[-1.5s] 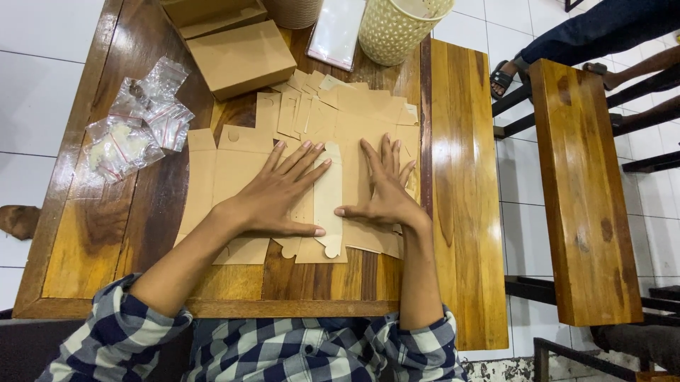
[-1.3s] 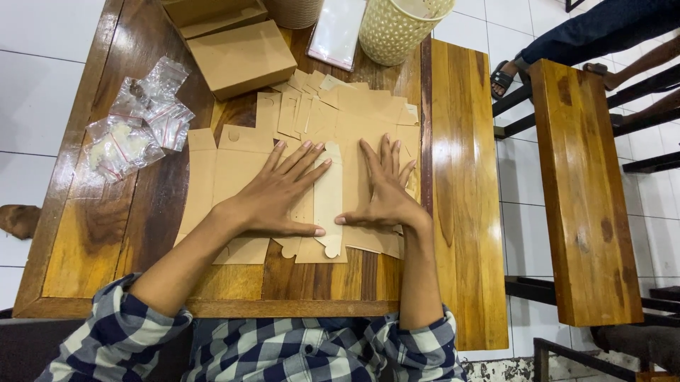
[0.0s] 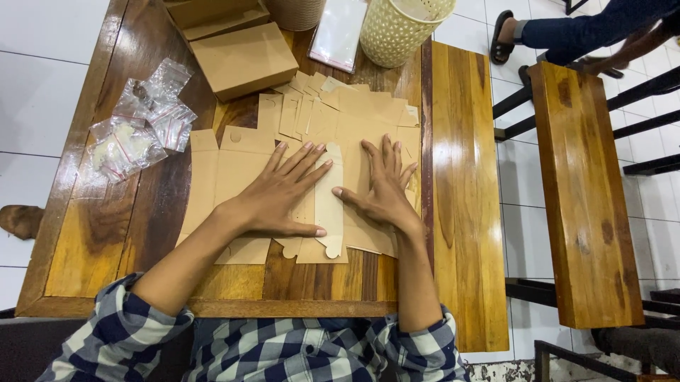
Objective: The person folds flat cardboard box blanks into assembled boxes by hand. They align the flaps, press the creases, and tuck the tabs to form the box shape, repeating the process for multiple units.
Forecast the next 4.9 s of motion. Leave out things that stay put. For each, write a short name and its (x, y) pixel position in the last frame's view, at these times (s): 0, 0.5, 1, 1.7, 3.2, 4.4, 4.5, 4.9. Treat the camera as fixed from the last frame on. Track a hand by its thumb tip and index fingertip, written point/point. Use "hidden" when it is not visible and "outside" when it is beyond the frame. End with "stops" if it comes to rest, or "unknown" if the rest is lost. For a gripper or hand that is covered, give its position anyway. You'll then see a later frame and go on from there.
right hand: (332, 196)/(361, 142) (337, 179)/(365, 141) (337, 176)/(367, 139) (335, 224)/(355, 151) (333, 188)/(348, 144) (335, 185)/(349, 145) (336, 177)/(349, 143) (338, 168)/(350, 142)

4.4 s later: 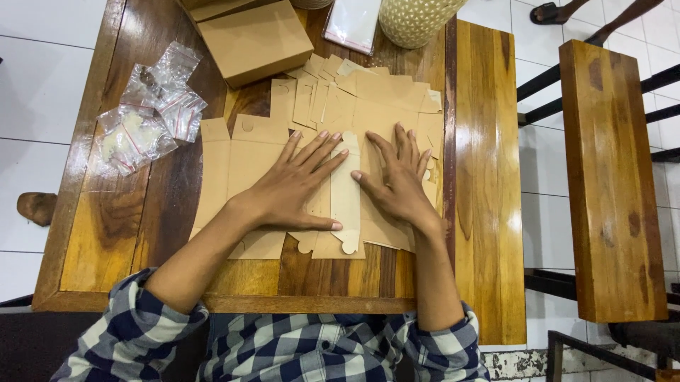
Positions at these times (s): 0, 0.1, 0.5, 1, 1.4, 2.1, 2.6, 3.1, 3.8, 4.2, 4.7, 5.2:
flat cardboard box blank: (278, 188) (278, 188) (278, 189) (278, 189) (279, 189) (285, 194) (308, 157) (293, 168) (279, 176) (271, 177) stops
left hand: (344, 236)/(349, 155) (344, 236)/(349, 155) (342, 236)/(348, 155) (342, 234)/(345, 152) (341, 235)/(343, 147) (335, 208)/(327, 125) (189, 122)/(281, 116) (174, 69)/(223, 89) (348, 194)/(349, 134) (347, 203)/(347, 148) (341, 210)/(342, 147) (339, 213)/(341, 148)
right hand: (352, 177)/(366, 135) (353, 169)/(367, 133) (355, 160)/(368, 132) (351, 194)/(363, 143) (354, 224)/(359, 154) (381, 208)/(374, 201) (446, 155)/(460, 171) (384, 165)/(390, 158) (366, 166)/(366, 164) (353, 175)/(345, 165) (343, 214)/(351, 130) (342, 199)/(357, 126)

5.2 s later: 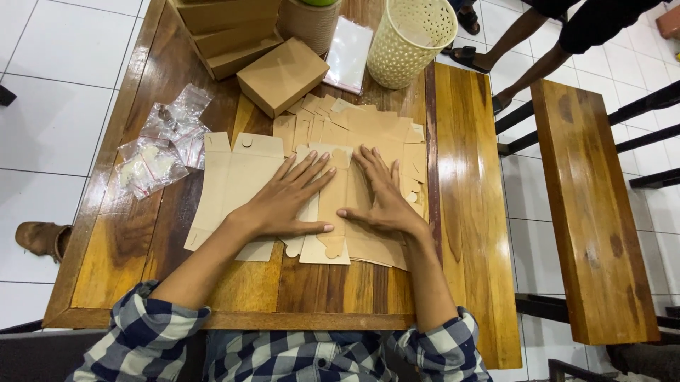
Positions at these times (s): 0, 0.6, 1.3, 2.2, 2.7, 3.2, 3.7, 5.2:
right hand: (337, 220)/(349, 154) (341, 185)/(352, 152) (341, 193)/(351, 152) (336, 224)/(351, 155) (337, 198)/(350, 156) (343, 173)/(353, 155) (341, 194)/(354, 154) (336, 205)/(353, 153)

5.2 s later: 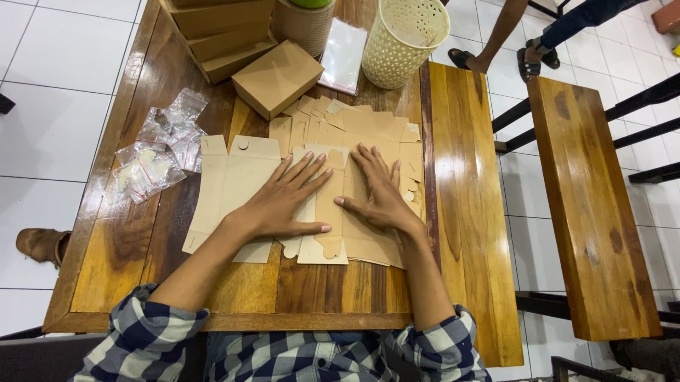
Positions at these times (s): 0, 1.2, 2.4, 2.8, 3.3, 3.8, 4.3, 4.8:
flat cardboard box blank: (270, 201) (270, 200) (270, 199) (270, 200) (270, 201) (281, 202) (310, 212) (308, 234)
left hand: (332, 234)/(333, 174) (332, 234)/(333, 174) (331, 234)/(333, 174) (331, 235)/(333, 173) (343, 222)/(335, 157) (352, 247)/(357, 192) (352, 260)/(365, 209) (303, 198)/(285, 145)
right hand: (333, 205)/(349, 153) (336, 197)/(351, 155) (334, 221)/(352, 154) (338, 186)/(352, 153) (348, 178)/(350, 159) (362, 180)/(364, 161) (406, 197)/(408, 182) (389, 218)/(387, 205)

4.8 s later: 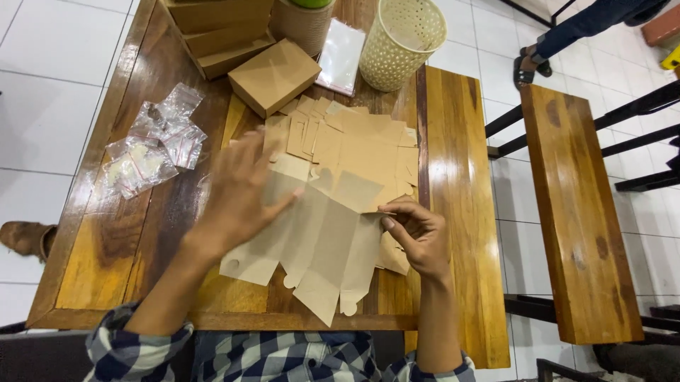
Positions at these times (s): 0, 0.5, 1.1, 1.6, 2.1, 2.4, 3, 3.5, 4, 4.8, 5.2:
flat cardboard box blank: (303, 233) (315, 222) (313, 196) (305, 191) stops
left hand: (299, 197)/(283, 143) (269, 179)/(272, 131) (358, 170)/(373, 137) (333, 289)/(339, 248) (328, 284)/(330, 265) (325, 281)/(329, 264) (326, 280)/(325, 257) stops
right hand: (385, 220)/(383, 208) (408, 227)/(411, 216) (349, 258)/(360, 260) (336, 277)/(343, 256) (335, 272)/(338, 253) (326, 274)/(335, 231) (326, 260)/(340, 224) (327, 253)/(342, 223) (326, 270)/(339, 222) (325, 256)/(340, 224) (330, 248)/(342, 224)

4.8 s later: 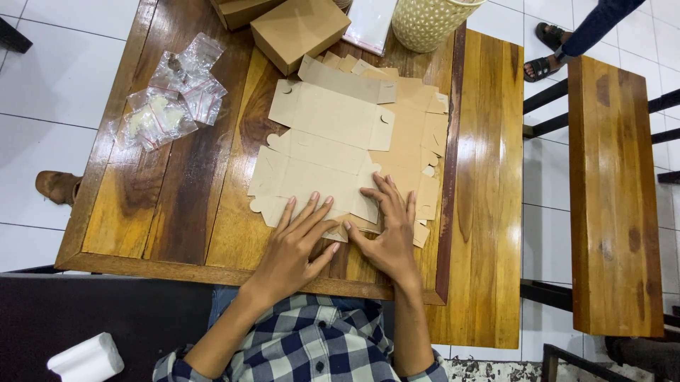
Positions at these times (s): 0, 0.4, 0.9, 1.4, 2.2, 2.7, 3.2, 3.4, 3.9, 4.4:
left hand: (339, 247)/(341, 224) (339, 247)/(341, 224) (339, 247)/(340, 224) (340, 247)/(340, 225) (340, 247)/(341, 224) (340, 248)/(341, 224) (266, 229)/(255, 206) (277, 227)/(268, 198) (298, 239)/(303, 223) (307, 237)/(317, 227)
right hand: (341, 223)/(359, 191) (346, 215)/(360, 192) (341, 235)/(357, 192) (343, 245)/(355, 193) (343, 217)/(357, 193) (339, 239)/(352, 196) (340, 232)/(354, 198) (339, 219)/(351, 197) (351, 210)/(357, 188) (317, 233)/(344, 192)

